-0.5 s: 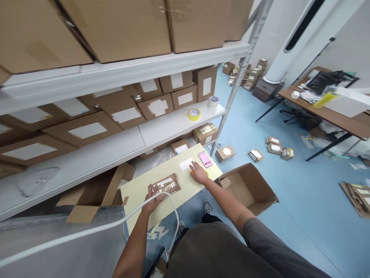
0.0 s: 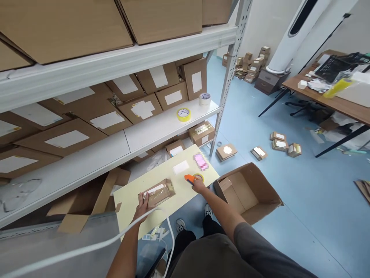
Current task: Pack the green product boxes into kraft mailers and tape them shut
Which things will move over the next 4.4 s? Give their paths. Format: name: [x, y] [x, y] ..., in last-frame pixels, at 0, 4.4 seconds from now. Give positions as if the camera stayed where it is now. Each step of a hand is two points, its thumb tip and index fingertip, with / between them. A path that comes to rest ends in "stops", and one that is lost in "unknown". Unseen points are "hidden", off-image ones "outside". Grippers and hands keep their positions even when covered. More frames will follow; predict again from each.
small kraft mailer box: [157, 194] [142, 203]
orange and blue tape dispenser: [194, 179] [148, 194]
left hand: [154, 203]/[147, 192] [125, 212]/[130, 211]
right hand: [192, 187]/[191, 182] [142, 202]/[153, 190]

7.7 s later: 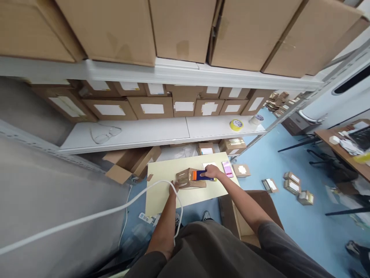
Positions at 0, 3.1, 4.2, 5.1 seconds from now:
orange and blue tape dispenser: [201, 175] [215, 181] stops
right hand: [200, 176]/[206, 175] [214, 169]/[214, 165] [213, 162]/[214, 164] [207, 160]/[209, 161]

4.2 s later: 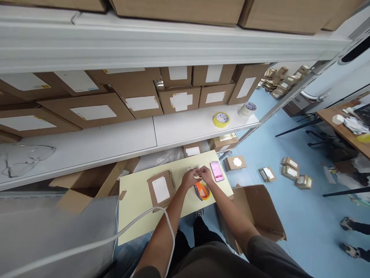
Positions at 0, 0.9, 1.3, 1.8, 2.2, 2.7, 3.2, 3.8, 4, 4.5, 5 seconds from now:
white shipping label: hidden [177, 176] [176, 178] [174, 177] [172, 175] [162, 185] [156, 180] [162, 184] [173, 193] [179, 200] [184, 199]
left hand: [200, 178]/[198, 171] [173, 176]/[172, 178] [174, 179]/[172, 179] [172, 176]/[169, 177] [168, 175]/[166, 176] [162, 186]/[160, 186] [155, 189]/[156, 186] [163, 192]/[161, 188] [169, 192]/[163, 187] [181, 200]/[182, 196] [185, 198]/[185, 194]
right hand: [197, 171]/[200, 172] [188, 171]/[192, 170] [187, 172]/[189, 172] [189, 167]/[192, 167] [193, 173]/[188, 170] [184, 180]/[180, 175] [167, 198]/[168, 199] [172, 201]/[175, 201] [175, 201]/[177, 200] [180, 203]/[181, 203] [186, 200]/[186, 199]

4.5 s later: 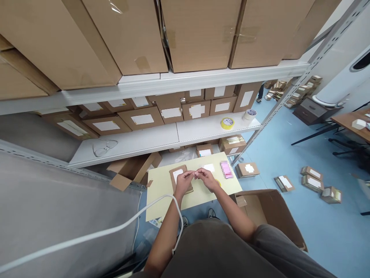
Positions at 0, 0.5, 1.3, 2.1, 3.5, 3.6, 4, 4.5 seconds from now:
white shipping label: [194, 174] [198, 173] [208, 165] [181, 166] [161, 171] [167, 175] [183, 179] [184, 180]
left hand: [195, 173]/[196, 173] [198, 171]/[198, 172] [205, 167]/[206, 168] [175, 164]/[176, 169] [167, 180]/[166, 177] [170, 179]/[171, 184] [182, 185]/[182, 189] [183, 187]/[179, 190]
right hand: [195, 174]/[195, 176] [199, 172]/[199, 174] [208, 168]/[209, 169] [208, 167]/[212, 170] [167, 178]/[171, 179] [172, 179]/[176, 181] [188, 184]/[191, 180] [190, 186]/[193, 183]

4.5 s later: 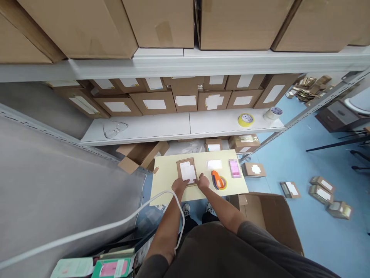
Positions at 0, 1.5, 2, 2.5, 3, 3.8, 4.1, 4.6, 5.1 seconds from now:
small kraft mailer box: [187, 172] [175, 173] [193, 159] [257, 182] [268, 201] [263, 224] stops
white shipping label: [190, 173] hidden hidden hidden hidden [264, 225] stops
left hand: [188, 180]/[184, 182] [169, 182]/[165, 173] [187, 169]/[183, 157] [262, 185]/[263, 178] [289, 186]/[285, 174] [202, 156]/[201, 150] [193, 159]/[192, 153] [205, 175]/[203, 172] [203, 184]/[201, 181]
right hand: [195, 180]/[199, 177] [174, 183]/[174, 177] [193, 173]/[196, 165] [269, 199]/[274, 197] [297, 214]/[299, 212] [218, 159]/[218, 153] [212, 160]/[211, 154] [219, 180]/[218, 177] [214, 183]/[216, 177]

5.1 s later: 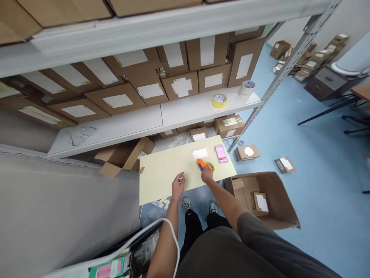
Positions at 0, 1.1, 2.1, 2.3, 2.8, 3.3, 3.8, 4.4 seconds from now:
orange and blue tape dispenser: [204, 166] [176, 154] [176, 119] [177, 111] [178, 110] [174, 118] hidden hidden
left hand: [185, 175]/[184, 173] [154, 149]/[160, 150] [149, 137]/[135, 126] [149, 133]/[138, 123] [148, 142]/[138, 135] [93, 249]/[75, 251] outside outside
right hand: [200, 173]/[203, 166] [180, 162]/[186, 156] [180, 123]/[182, 119] [181, 117]/[182, 113] [170, 119]/[171, 116] [102, 199]/[101, 193] outside outside

